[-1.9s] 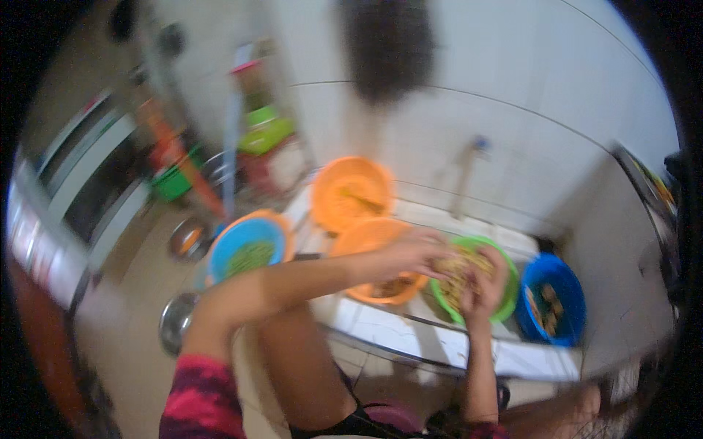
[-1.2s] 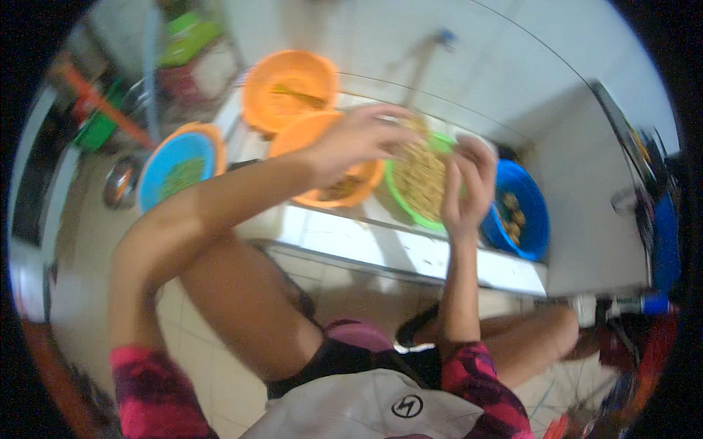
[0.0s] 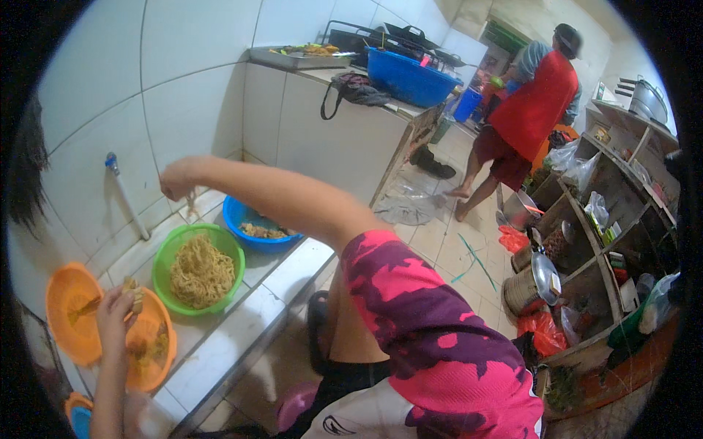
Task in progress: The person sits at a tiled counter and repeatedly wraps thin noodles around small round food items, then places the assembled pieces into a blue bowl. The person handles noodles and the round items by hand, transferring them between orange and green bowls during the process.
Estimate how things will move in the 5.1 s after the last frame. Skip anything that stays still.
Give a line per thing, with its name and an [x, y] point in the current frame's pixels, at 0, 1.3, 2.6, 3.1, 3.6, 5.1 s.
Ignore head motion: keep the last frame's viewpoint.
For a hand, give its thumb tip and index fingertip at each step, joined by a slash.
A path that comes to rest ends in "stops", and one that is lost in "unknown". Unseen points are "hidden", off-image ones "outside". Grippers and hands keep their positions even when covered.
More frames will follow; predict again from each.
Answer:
noodle-wrapped round food piece: [132, 296] [122, 297] [126, 290] [124, 295] [125, 296] [109, 297]
long yellow noodle strands: [191, 203] hidden [162, 188] hidden hidden [159, 209]
left hand: [127, 294]/[126, 288] [125, 304]/[116, 296] [132, 300]/[120, 287] [131, 303]/[120, 292] [131, 305]/[121, 293] [103, 293]/[104, 292]
right hand: [180, 204]/[177, 201] [221, 261]/[224, 256] [156, 116]/[152, 116] [243, 264]/[243, 257] [229, 251]/[227, 245] [156, 171]/[151, 171]

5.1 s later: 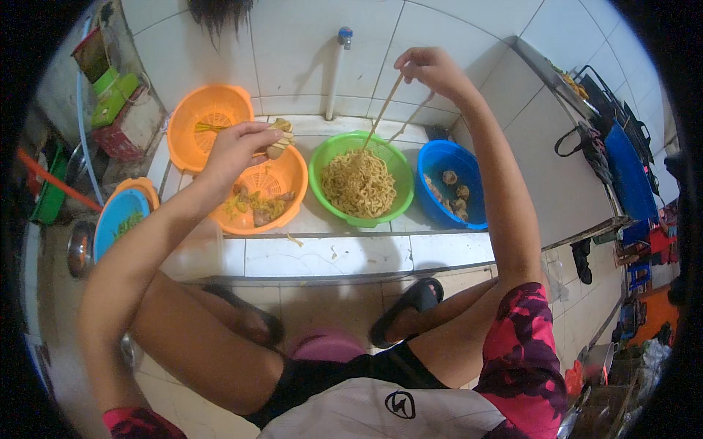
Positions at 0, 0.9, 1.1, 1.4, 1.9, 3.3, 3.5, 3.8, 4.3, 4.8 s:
noodle-wrapped round food piece: [278, 139] [271, 152] [277, 152] [285, 150] [281, 155] [305, 169] [305, 176] [304, 185] [299, 176] [285, 169]
long yellow noodle strands: [383, 109] hidden hidden hidden hidden [333, 160] [334, 165] [313, 175] [310, 173] [319, 164]
left hand: [277, 131]/[273, 131] [268, 144]/[265, 143] [271, 144]/[273, 144] [277, 141]/[284, 143] [275, 144]/[282, 146] [294, 165]/[303, 150] [294, 167]/[306, 155] [298, 193]/[307, 167] [297, 180]/[303, 152] [287, 176]/[290, 149]
right hand: [404, 77]/[397, 73] [368, 186]/[373, 184] [366, 180]/[370, 184] [359, 178]/[357, 182] [360, 170]/[358, 167] [335, 161]/[330, 149] [327, 166]/[321, 156] [317, 176]/[314, 170] [309, 186]/[308, 161] [331, 172]/[328, 159]

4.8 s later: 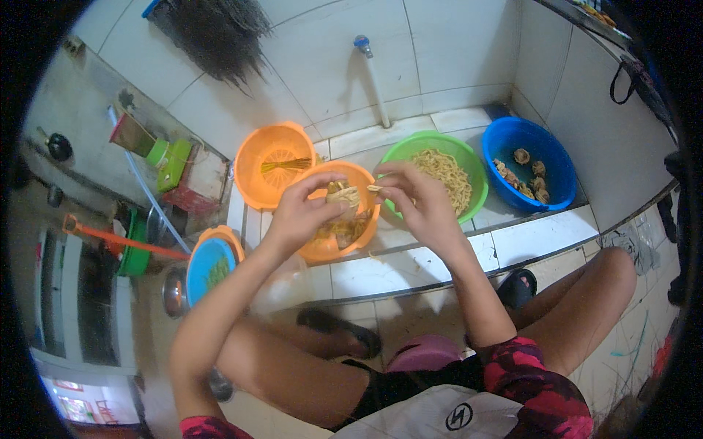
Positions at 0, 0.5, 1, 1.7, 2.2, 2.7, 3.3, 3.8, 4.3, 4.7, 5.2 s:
noodle-wrapped round food piece: [342, 199] [348, 201] [348, 202] [346, 207] [362, 219] [342, 199] [336, 204] [349, 220] [341, 205] [344, 215] [340, 219]
long yellow noodle strands: [370, 189] [354, 199] [359, 203] [365, 210] [374, 205] [347, 199] [349, 208] [363, 212] [346, 202] [353, 218] [356, 217]
left hand: [345, 206]/[342, 178] [350, 210]/[352, 178] [344, 209]/[347, 181] [345, 218]/[350, 194] [359, 231]/[365, 204] [334, 196]/[333, 181] [339, 211]/[338, 188] [350, 233]/[354, 206] [331, 204]/[337, 188] [338, 221]/[342, 201] [340, 227]/[345, 202]
right hand: [385, 194]/[378, 181] [368, 206]/[365, 201] [364, 207]/[370, 200] [363, 216]/[367, 204] [385, 192]/[383, 184] [352, 215]/[349, 211] [367, 216]/[363, 208] [373, 205]/[368, 198] [356, 224]/[347, 218] [360, 226]/[349, 179] [371, 220]/[370, 212]

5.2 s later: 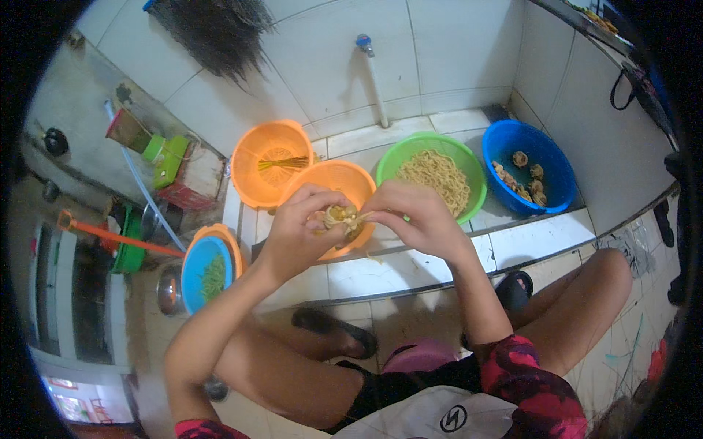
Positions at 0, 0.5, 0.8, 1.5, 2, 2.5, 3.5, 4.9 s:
noodle-wrapped round food piece: [341, 219] [362, 238] [357, 227] [329, 206] [333, 203] [330, 200] [342, 206] [336, 190]
long yellow noodle strands: [357, 218] [366, 228] [358, 218] [339, 222] [346, 216] [347, 222] [351, 221] [354, 217]
left hand: [340, 227]/[346, 202] [362, 252]/[361, 222] [354, 240]/[350, 206] [327, 209]/[324, 191] [334, 206]/[326, 187] [327, 195]/[324, 186] [336, 200]/[335, 189] [330, 181]/[337, 178]
right hand: [372, 221]/[371, 213] [372, 213]/[370, 209] [364, 208]/[360, 208] [356, 251]/[352, 246] [364, 228]/[360, 218] [369, 245]/[367, 237] [366, 249]/[369, 248] [372, 239]/[374, 235]

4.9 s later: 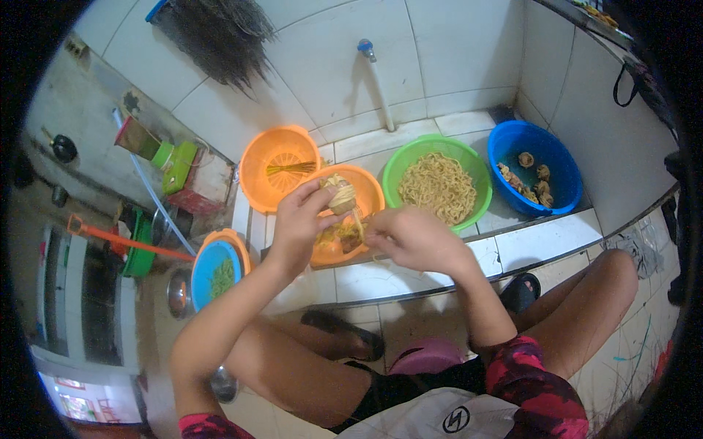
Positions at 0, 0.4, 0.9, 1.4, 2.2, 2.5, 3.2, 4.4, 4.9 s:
noodle-wrapped round food piece: [339, 195] [350, 203] [351, 206] [373, 237] [348, 225] [363, 245] [349, 245] [327, 211] [356, 239]
long yellow noodle strands: [357, 222] [347, 226] [365, 228] [384, 234] [369, 222] [363, 238] [356, 240] [333, 221] [360, 232]
left hand: [333, 187]/[340, 183] [347, 198]/[345, 186] [349, 208]/[348, 189] [373, 249]/[374, 221] [346, 232]/[348, 205] [355, 259]/[356, 223] [340, 257]/[349, 236] [323, 215]/[326, 190] [345, 248]/[354, 224]
right hand: [375, 243]/[378, 240] [360, 254]/[359, 248] [389, 240]/[390, 231] [390, 218]/[389, 215] [378, 227]/[378, 218] [370, 222]/[363, 216] [370, 226]/[367, 221] [349, 257]/[343, 253] [369, 215]/[365, 213]

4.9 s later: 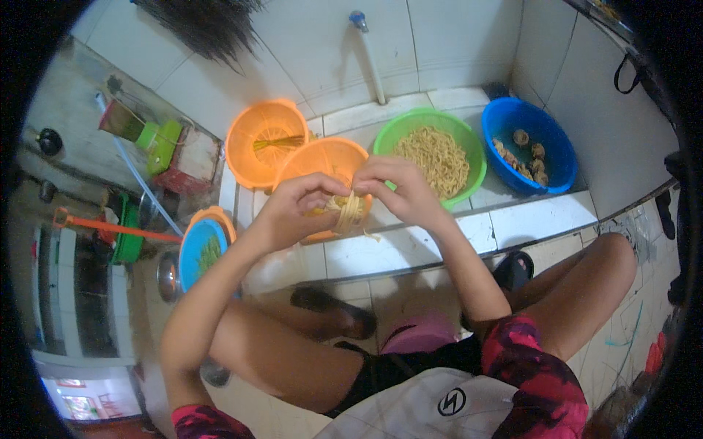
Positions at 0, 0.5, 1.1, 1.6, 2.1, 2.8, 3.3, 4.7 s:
noodle-wrapped round food piece: [347, 211] [332, 179] [326, 167] [332, 170] [330, 173] [334, 172] [333, 163] [329, 169]
long yellow noodle strands: [350, 203] [337, 179] [337, 174] [340, 173] [336, 176] [339, 175] [340, 166] [330, 169]
left hand: [335, 220]/[345, 195] [316, 173]/[321, 169] [323, 160]/[335, 163] [328, 161]/[342, 166] [332, 163]/[340, 166] [339, 170]/[346, 165] [336, 171]/[338, 149] [328, 171]/[332, 161]
right hand: [361, 185]/[356, 183] [355, 178]/[351, 173] [359, 180]/[352, 169] [358, 176]/[355, 166] [347, 191]/[352, 180] [349, 191]/[361, 181] [361, 178]/[360, 169] [343, 190]/[351, 178]

